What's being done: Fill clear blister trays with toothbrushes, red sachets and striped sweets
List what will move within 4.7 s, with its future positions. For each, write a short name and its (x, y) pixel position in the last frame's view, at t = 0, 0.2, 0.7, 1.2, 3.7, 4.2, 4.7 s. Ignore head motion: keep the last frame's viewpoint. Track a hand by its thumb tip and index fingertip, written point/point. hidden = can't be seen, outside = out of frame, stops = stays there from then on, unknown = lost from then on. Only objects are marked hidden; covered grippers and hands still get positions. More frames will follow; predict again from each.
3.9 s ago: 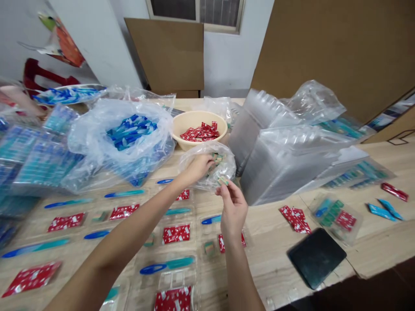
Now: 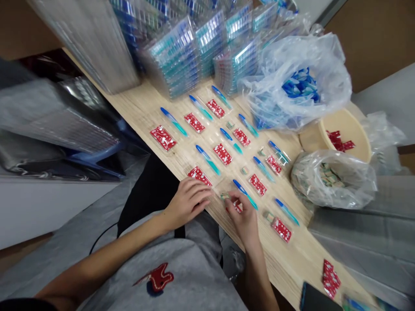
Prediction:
stack of green striped sweets: (224, 198) (223, 194) (224, 197) (223, 196) (235, 205) stops
left hand: (209, 200)/(214, 193) (212, 196)/(215, 191) (219, 196)/(220, 194) (219, 198)/(219, 195) unknown
right hand: (226, 199)/(227, 195) (223, 196)/(222, 193) (225, 199)/(222, 194) (225, 196)/(222, 195) (336, 223)/(343, 213) (333, 222)/(343, 213) (331, 221)/(341, 212)

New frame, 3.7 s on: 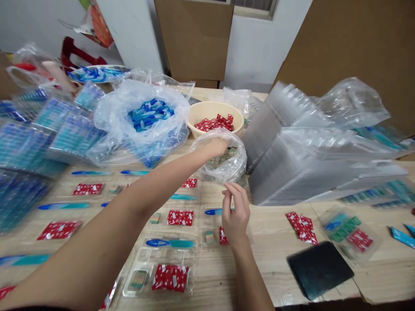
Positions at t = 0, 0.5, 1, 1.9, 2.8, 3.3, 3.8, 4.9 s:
stack of green striped sweets: hidden hidden hidden (229, 177) (229, 185) (228, 187) (224, 189) (221, 191)
right hand: (230, 194)/(222, 183) (229, 194)/(222, 184) (226, 196)/(218, 185) (228, 190)/(233, 180) (233, 189)/(232, 186) (229, 192)/(229, 182) (223, 195)/(225, 186) (218, 195)/(223, 191)

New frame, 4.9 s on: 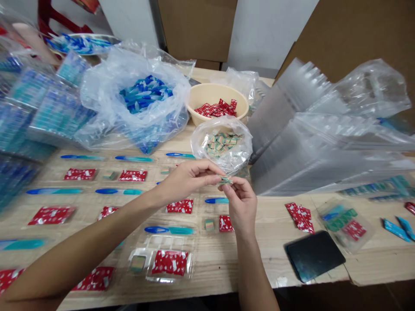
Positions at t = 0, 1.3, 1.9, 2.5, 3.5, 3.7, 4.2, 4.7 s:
stack of green striped sweets: (226, 181) (219, 183) (222, 189) (221, 185) (174, 207) (152, 228) (66, 279) (20, 281)
left hand: (221, 179)/(223, 179) (215, 180)/(215, 183) (216, 190)/(220, 189) (215, 187)/(220, 185) (176, 210)/(177, 212) (150, 233)/(155, 232) (70, 278)/(79, 275) outside
right hand: (222, 185)/(227, 181) (216, 188)/(220, 179) (218, 193)/(219, 181) (221, 190)/(225, 174) (180, 213)/(175, 209) (151, 235)/(151, 224) (58, 288)/(70, 277) (20, 283)/(32, 276)

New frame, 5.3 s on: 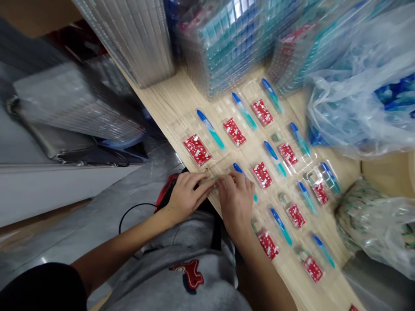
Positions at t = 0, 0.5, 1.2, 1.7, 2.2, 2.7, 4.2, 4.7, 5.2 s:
left hand: (209, 188)/(213, 182) (201, 188)/(211, 177) (414, 254)/(396, 252) (380, 222)/(372, 222) unknown
right hand: (220, 181)/(218, 181) (310, 219)/(308, 214) (332, 256)/(333, 247) (341, 264)/(336, 253) (368, 283)/(364, 271) outside outside outside outside

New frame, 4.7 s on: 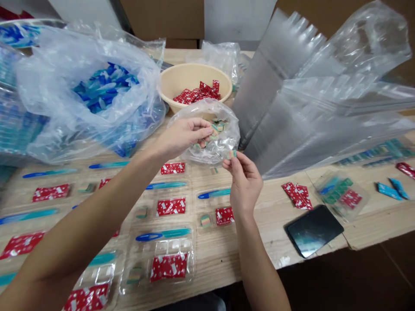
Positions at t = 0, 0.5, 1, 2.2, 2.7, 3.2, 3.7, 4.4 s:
stack of green striped sweets: (232, 155) (228, 152) (225, 156) (232, 158) (241, 158) (240, 159) (228, 168) (226, 186)
single green striped sweet: (213, 170) (213, 170) (213, 170) hidden hidden (213, 169) (225, 163) hidden
left hand: (216, 134)/(213, 137) (225, 151)/(224, 152) (224, 152)/(225, 155) (229, 154)/(226, 155) (217, 167)/(218, 170) (209, 173)/(215, 174) (221, 161)/(227, 167) (217, 185)/(230, 179)
right hand: (234, 157)/(234, 152) (228, 160)/(229, 151) (228, 160)/(230, 154) (234, 160)/(236, 157) (245, 158)/(246, 158) (244, 160)/(247, 159) (229, 166)/(231, 162) (225, 185)/(232, 178)

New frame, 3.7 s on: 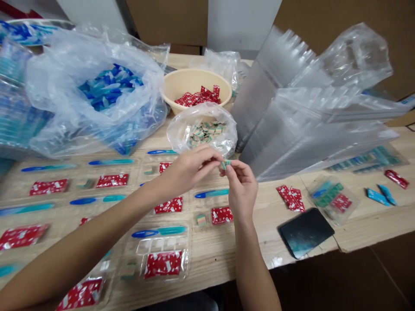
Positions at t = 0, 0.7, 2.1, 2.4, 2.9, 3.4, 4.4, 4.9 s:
stack of green striped sweets: (225, 164) (222, 177) outside hidden hidden hidden hidden hidden
left hand: (219, 161)/(224, 166) (215, 182)/(226, 176) (21, 284)/(22, 279) outside outside outside outside/(16, 190) (204, 135)/(207, 139)
right hand: (226, 165)/(228, 162) (221, 182)/(229, 175) (74, 255)/(86, 242) outside outside outside (167, 185)/(163, 179) (158, 203)/(153, 202)

